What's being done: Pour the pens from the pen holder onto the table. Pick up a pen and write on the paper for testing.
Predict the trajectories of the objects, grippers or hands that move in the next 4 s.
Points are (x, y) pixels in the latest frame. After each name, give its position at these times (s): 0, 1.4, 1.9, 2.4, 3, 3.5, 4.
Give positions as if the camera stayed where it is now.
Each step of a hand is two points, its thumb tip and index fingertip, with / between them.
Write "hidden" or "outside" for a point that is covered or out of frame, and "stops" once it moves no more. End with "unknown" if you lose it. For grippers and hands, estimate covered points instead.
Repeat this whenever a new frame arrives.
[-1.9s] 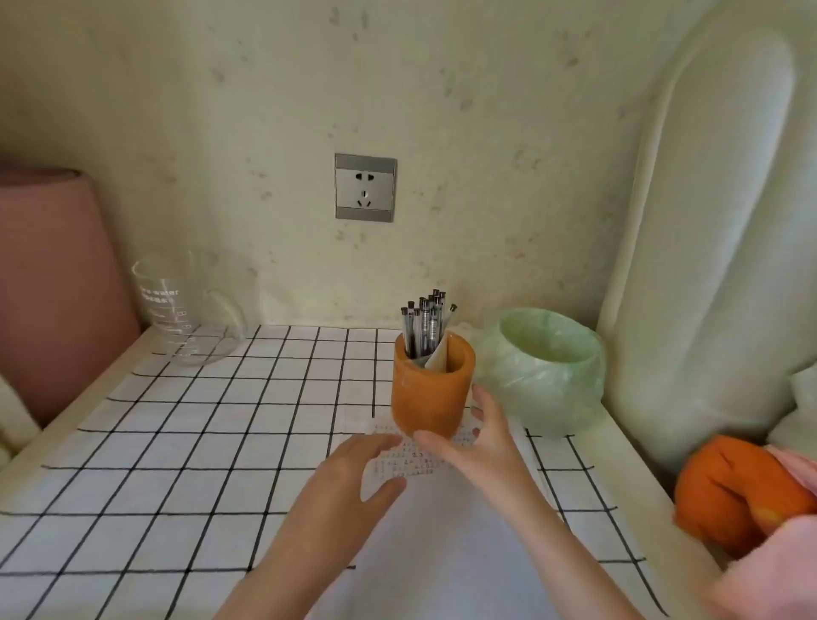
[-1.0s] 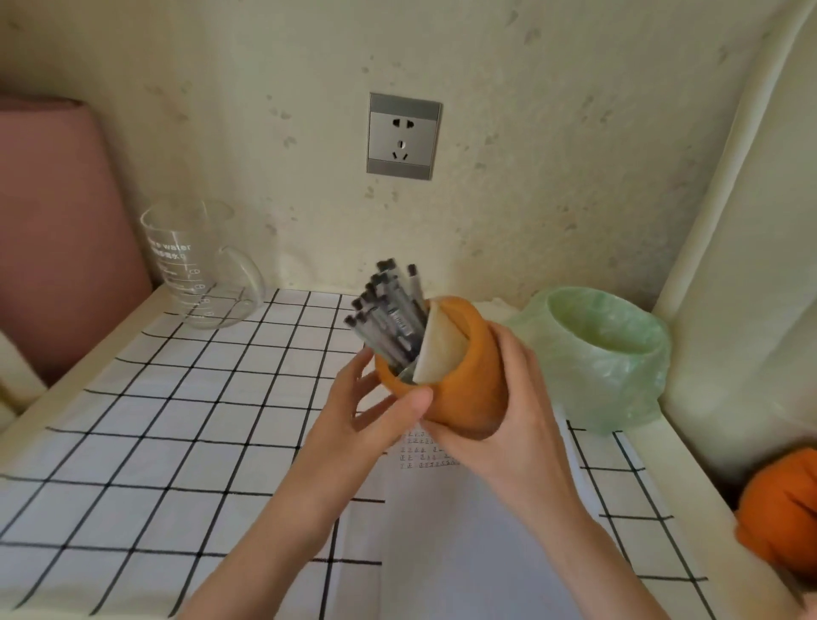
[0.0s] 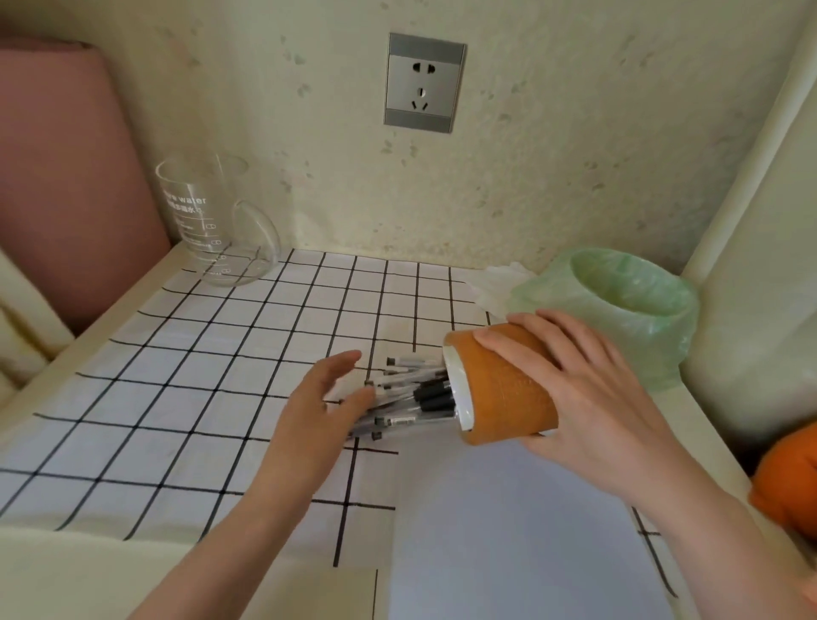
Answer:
orange pen holder: (503, 384) (533, 373) (520, 336) (504, 317) (483, 313) stops
bunch of black and clear pens: (406, 396) (404, 416) (401, 413) (396, 409) (397, 409) (380, 419) (375, 417)
left hand: (370, 387)/(366, 342) (402, 430)/(401, 424) (444, 449)/(419, 349) (459, 456)/(423, 346) (447, 445)/(427, 346) (368, 439)/(369, 357) (330, 422)/(348, 364)
right hand: (511, 439)/(484, 332) (534, 432)/(527, 315) (487, 351)/(557, 274) (462, 332)/(544, 279) (454, 348)/(459, 311) (391, 374)/(394, 348) (395, 392)/(396, 352)

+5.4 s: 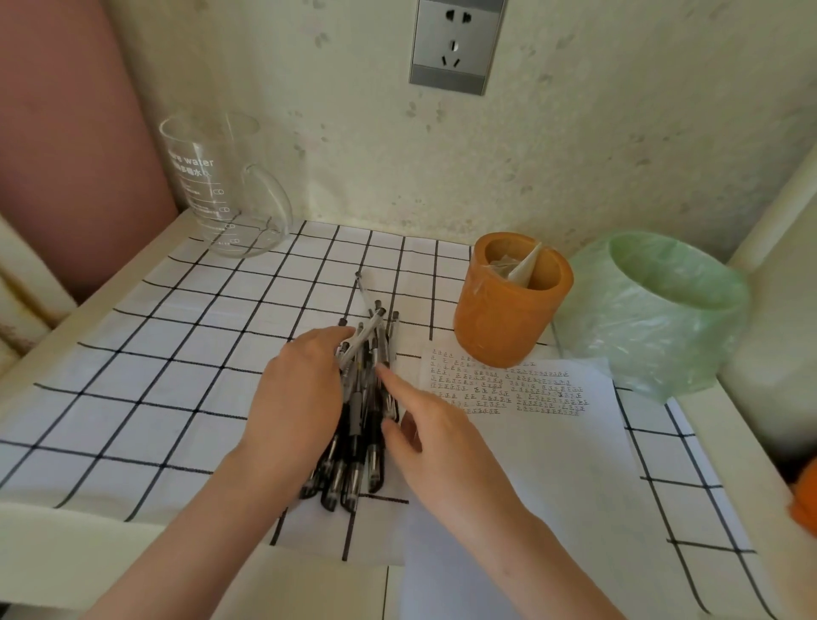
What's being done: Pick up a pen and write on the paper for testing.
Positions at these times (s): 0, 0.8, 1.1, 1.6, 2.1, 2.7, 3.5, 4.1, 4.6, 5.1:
bunch of black and clear pens: (359, 415) (362, 426) (363, 427) (357, 429) (336, 418) stops
clear pen with black grip: hidden (374, 320) (369, 310) (459, 346) (536, 413) (541, 432) (548, 472) (625, 402) (622, 389) (611, 388)
white sheet of paper with writing: (543, 479) (543, 479) (543, 479) (543, 479) (543, 479) (543, 479) (516, 514) (545, 516) stops
left hand: (327, 350)/(350, 311) (354, 379)/(338, 344) (385, 389)/(361, 328) (390, 390)/(390, 337) (484, 444)/(500, 427) (494, 452)/(515, 475) (413, 540)/(481, 483) (432, 525)/(504, 479) (440, 529)/(508, 491) (448, 527)/(508, 490)
right hand: (377, 407)/(368, 347) (406, 340)/(401, 338) (381, 330)/(394, 339) (429, 377)/(427, 377) (485, 418)/(470, 432) (494, 434)/(504, 455) (526, 454)/(504, 450) (585, 381)/(561, 378) (542, 371)/(565, 411) (544, 382)/(561, 415)

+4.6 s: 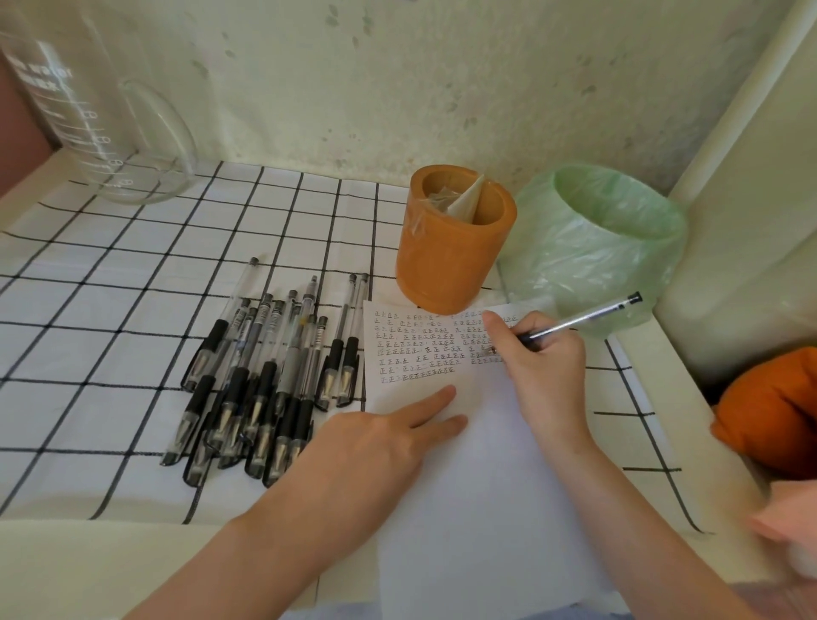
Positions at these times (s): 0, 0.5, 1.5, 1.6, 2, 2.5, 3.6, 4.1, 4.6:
clear pen with black grip: (564, 325) (554, 326) (553, 325) (555, 326) (553, 326) (554, 325) (509, 353) (493, 353) (463, 317)
left hand: (385, 483)/(452, 438) (393, 480)/(453, 437) (396, 475)/(454, 435) (397, 472)/(455, 435) (395, 474)/(454, 433) (397, 480)/(455, 437) (449, 394)/(458, 359) (441, 396)/(415, 434) (375, 372)/(329, 361)
right hand: (486, 314)/(509, 352) (489, 326)/(505, 358) (490, 334)/(513, 359) (491, 331)/(512, 359) (487, 334)/(513, 359) (491, 333)/(514, 356) (465, 349)/(466, 365) (452, 350)/(442, 368) (477, 308)/(458, 331)

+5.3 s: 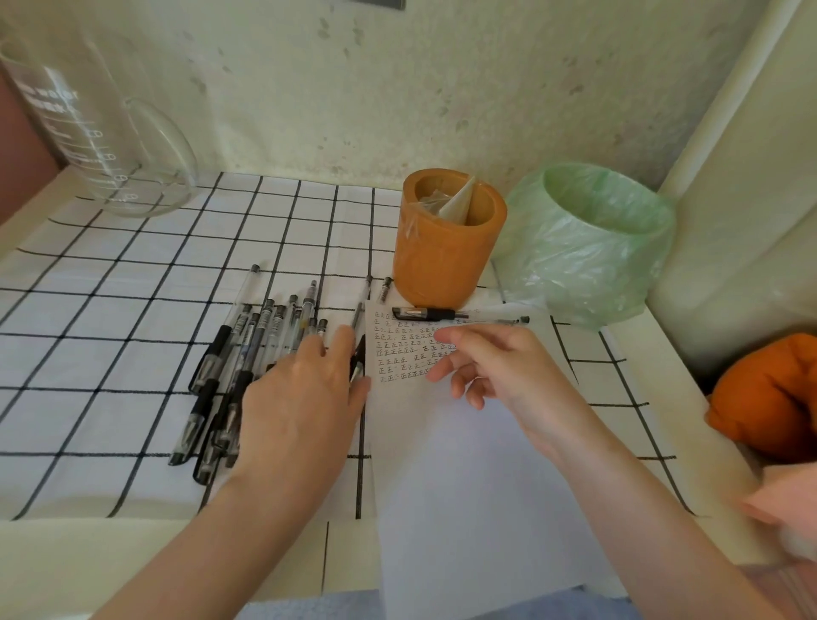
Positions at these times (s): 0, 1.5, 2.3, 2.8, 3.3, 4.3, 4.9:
clear pen with black grip: (365, 335) (460, 344) (565, 321) (559, 326) stops
left hand: (375, 360)/(348, 334) (435, 373)/(438, 387) (470, 468)/(473, 387) stops
right hand: (447, 334)/(431, 340) (431, 334)/(441, 355) (533, 297)/(499, 307) (493, 315)/(513, 353) (497, 325)/(515, 356) (499, 334)/(516, 360) (499, 327)/(512, 355)

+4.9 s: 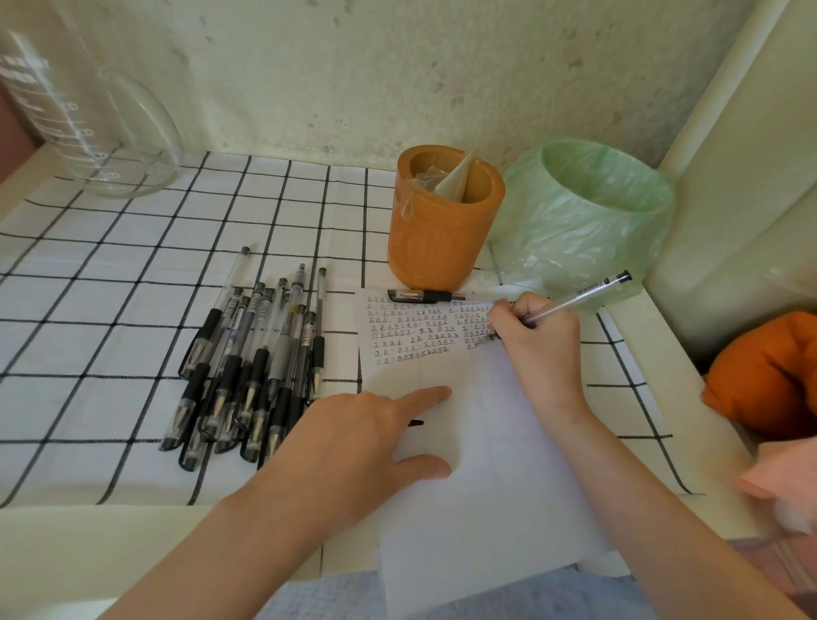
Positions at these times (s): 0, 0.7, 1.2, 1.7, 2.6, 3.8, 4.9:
clear pen with black grip: (555, 308) (551, 308) (566, 304) (534, 317) (471, 324) (453, 307) (453, 307)
clear pen with black grip: (318, 331) (318, 331) (318, 331) (318, 331) (318, 331) (318, 331) (451, 326)
left hand: (465, 452)/(471, 362) (462, 453)/(469, 363) (464, 438)/(467, 353) (445, 370)/(406, 255) (427, 361)/(420, 390) (347, 355)/(304, 353) (434, 365)/(438, 350)
right hand: (497, 309)/(509, 337) (494, 311)/(511, 340) (498, 304)/(514, 330) (479, 289)/(511, 332) (452, 319)/(423, 341) (471, 303)/(447, 325) (431, 320)/(425, 331)

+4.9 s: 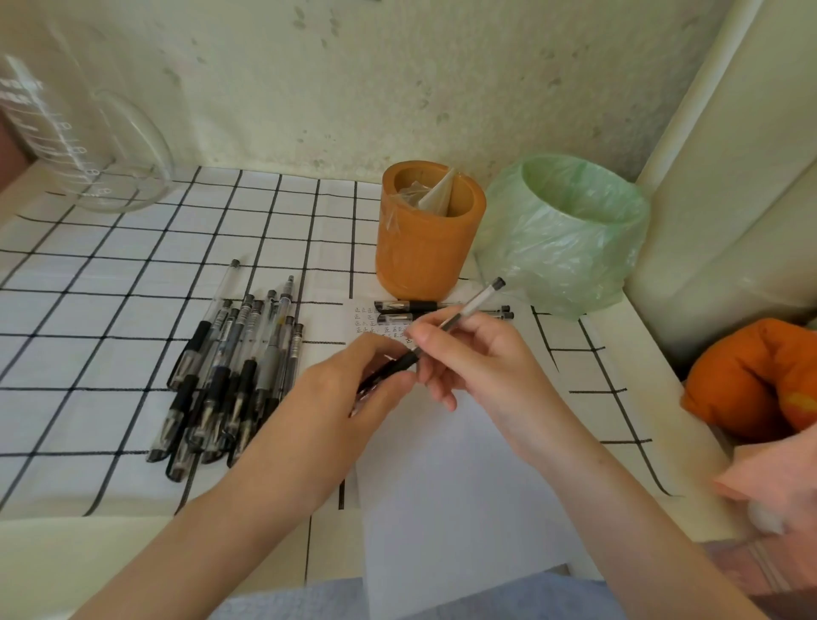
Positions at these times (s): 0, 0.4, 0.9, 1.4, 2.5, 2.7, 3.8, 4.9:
clear pen with black grip: (431, 336) (445, 332) (506, 302) (548, 315) (533, 308) stops
left hand: (416, 375)/(420, 360) (403, 360)/(427, 382) (400, 358)/(418, 366) (400, 406)/(431, 397) (444, 451)/(448, 396) (436, 444)/(446, 395) (429, 441)/(445, 397) (429, 441)/(445, 397)
right hand: (414, 330)/(408, 341) (414, 332)/(412, 364) (482, 283)/(489, 307) (492, 290)/(480, 316) (479, 314)/(501, 343) (479, 313)/(501, 342) (481, 317)/(503, 341) (480, 321)/(504, 342)

